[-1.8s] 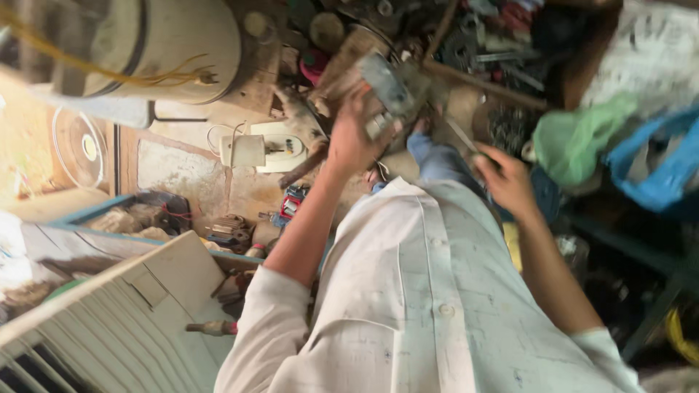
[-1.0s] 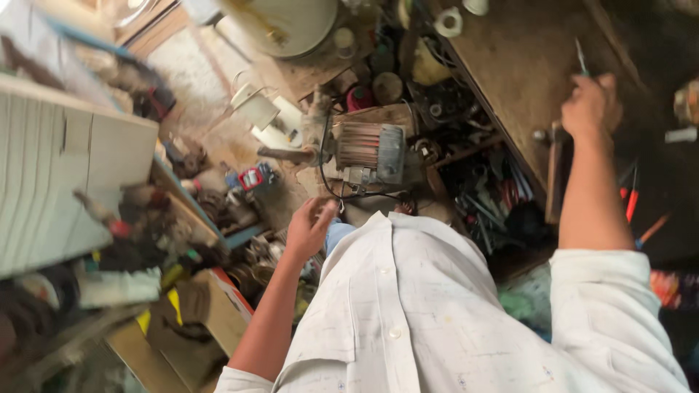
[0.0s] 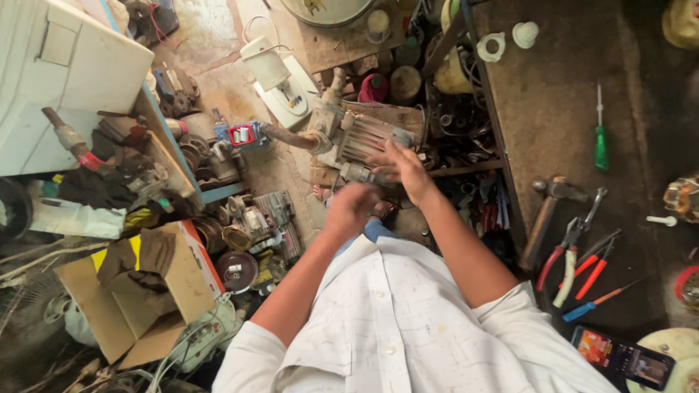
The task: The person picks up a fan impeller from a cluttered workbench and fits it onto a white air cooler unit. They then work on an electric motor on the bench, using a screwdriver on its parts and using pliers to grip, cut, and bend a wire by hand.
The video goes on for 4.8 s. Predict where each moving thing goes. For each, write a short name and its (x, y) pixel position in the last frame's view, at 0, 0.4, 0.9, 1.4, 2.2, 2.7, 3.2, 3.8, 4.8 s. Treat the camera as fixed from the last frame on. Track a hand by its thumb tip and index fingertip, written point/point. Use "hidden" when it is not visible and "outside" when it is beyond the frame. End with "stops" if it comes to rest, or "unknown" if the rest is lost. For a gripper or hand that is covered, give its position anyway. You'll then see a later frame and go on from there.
black electrical cable: (369, 157) (423, 128) (331, 206) (260, 204) (247, 277) (206, 312) (228, 317) (258, 316) (387, 216)
left hand: (374, 201)/(373, 193) (393, 207)/(392, 192) (365, 177)/(356, 158) (251, 159)/(228, 123) (293, 229)/(303, 192) (272, 248)/(275, 242) (281, 258)/(284, 249) (301, 252)/(306, 243) (357, 219)/(361, 212)
right hand: (395, 140)/(382, 141) (432, 140)/(422, 126) (366, 221)/(357, 208) (349, 217)/(336, 202) (279, 251)/(284, 242) (295, 254)/(299, 248) (310, 249)/(308, 237) (326, 258)/(324, 243) (513, 225)/(537, 219)

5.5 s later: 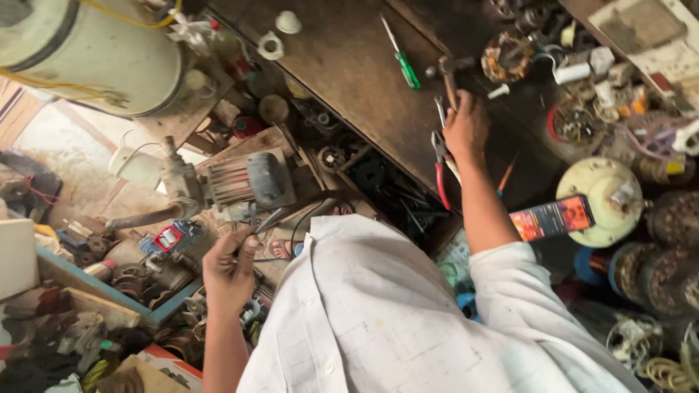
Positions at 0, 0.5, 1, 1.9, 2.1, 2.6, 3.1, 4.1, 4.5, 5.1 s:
black electrical cable: (271, 218) (272, 215) (243, 202) (283, 180) (246, 201) (254, 202) (235, 175) (268, 216) hidden hidden
yellow and blue handled knife: hidden outside (415, 37) (315, 204) (289, 196) (294, 198) (286, 199) (324, 224) (356, 222) (436, 180)
left hand: (254, 238)/(255, 231) (263, 229)/(262, 221) (244, 229)/(252, 217) (306, 202)/(298, 195) (258, 193)/(256, 192) (278, 199)/(275, 196) (256, 193)/(239, 217) (256, 220)/(257, 214) (312, 217)/(310, 206) (367, 165)/(363, 157)
right hand: (448, 105)/(458, 88) outside unknown

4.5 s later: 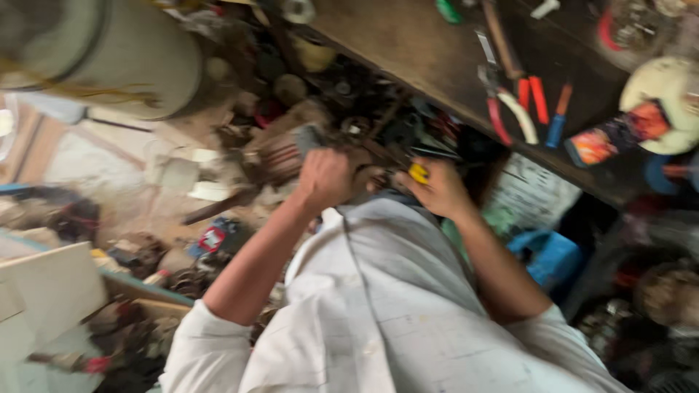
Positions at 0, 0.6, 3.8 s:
yellow and blue handled knife: (418, 172) (486, 118) hidden
left hand: (379, 172)/(372, 163) (420, 111)/(413, 104) (452, 38)/(446, 30)
right hand: (399, 177)/(415, 178) (477, 122)/(503, 101) (451, 77)/(464, 73)

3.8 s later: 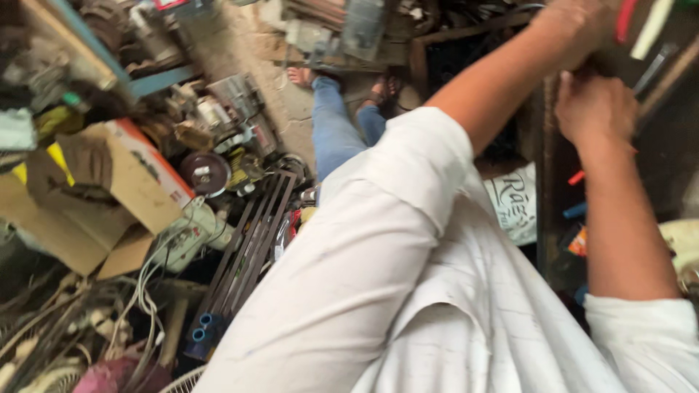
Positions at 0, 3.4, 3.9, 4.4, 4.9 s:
black electrical cable: hidden hidden (543, 78) (401, 92) (350, 110)
yellow and blue handled knife: hidden hidden (563, 181) outside outside
right hand: (565, 75)/(577, 81) (549, 107)/(554, 120) (583, 81)/(605, 68) outside outside

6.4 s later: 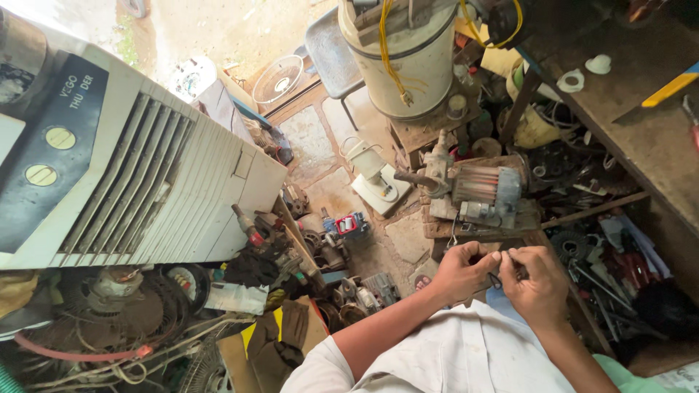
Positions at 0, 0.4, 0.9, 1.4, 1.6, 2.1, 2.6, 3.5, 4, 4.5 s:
black electrical cable: (497, 262) (522, 256) (551, 232) (537, 211) (533, 209) (558, 223) (543, 225) (555, 238) (548, 233) (553, 236)
pliers with red and white handles: (694, 126) (694, 126) outside outside (678, 186) (591, 242) (566, 243) (588, 257) (585, 244) (594, 244)
left hand: (496, 258)/(489, 267) (509, 258)/(514, 256) (532, 236)/(538, 233) (528, 210)/(537, 205) (522, 207)/(530, 202) (550, 229)/(560, 225) (535, 231)/(542, 225) (550, 245)/(558, 237) (540, 225)/(547, 220) (550, 227)/(554, 222)
right hand: (504, 256)/(512, 253) (530, 257)/(539, 253) (679, 160)/outside outside (667, 231)/(653, 226) (563, 278)/(566, 259) (544, 280)/(545, 258) (556, 298)/(558, 288) (553, 266)/(562, 252) (552, 270)/(557, 250)

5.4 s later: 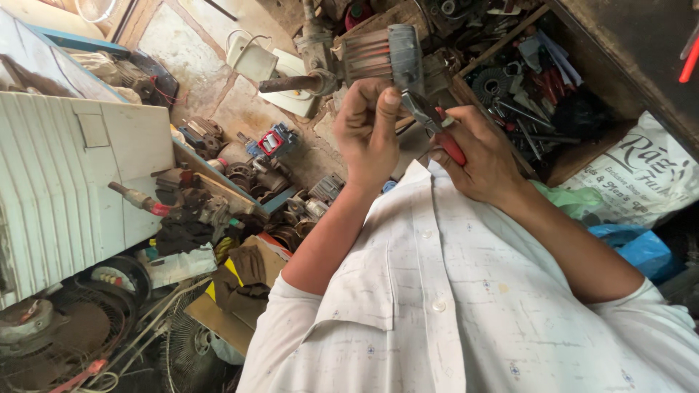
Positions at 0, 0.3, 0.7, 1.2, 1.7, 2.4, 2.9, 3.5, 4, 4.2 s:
black electrical cable: (400, 100) (402, 108) (424, 105) (441, 113) (444, 88) (440, 106) (429, 103) (429, 92) (406, 90) (412, 88)
pliers with red and white handles: (437, 129) (441, 129) (456, 131) (469, 106) (486, 89) (500, 58) (476, 60) (463, 121) (459, 147) (463, 146)
left hand: (391, 92)/(393, 97) (393, 90)/(407, 99) (414, 111)/(422, 102) (439, 122)/(438, 117) (436, 97)/(440, 92) (433, 112)/(431, 107) (420, 107)/(428, 103) (422, 100)/(424, 96) (395, 105)/(387, 103) (407, 111)/(395, 113)
right hand: (429, 152)/(438, 133) (433, 155)/(438, 137) (440, 158)/(440, 140) (449, 117)/(450, 104) (451, 92)/(459, 82) (450, 109)/(452, 97) (440, 103)/(438, 97) (424, 109)/(429, 103) (450, 167)/(458, 148) (458, 168)/(465, 144)

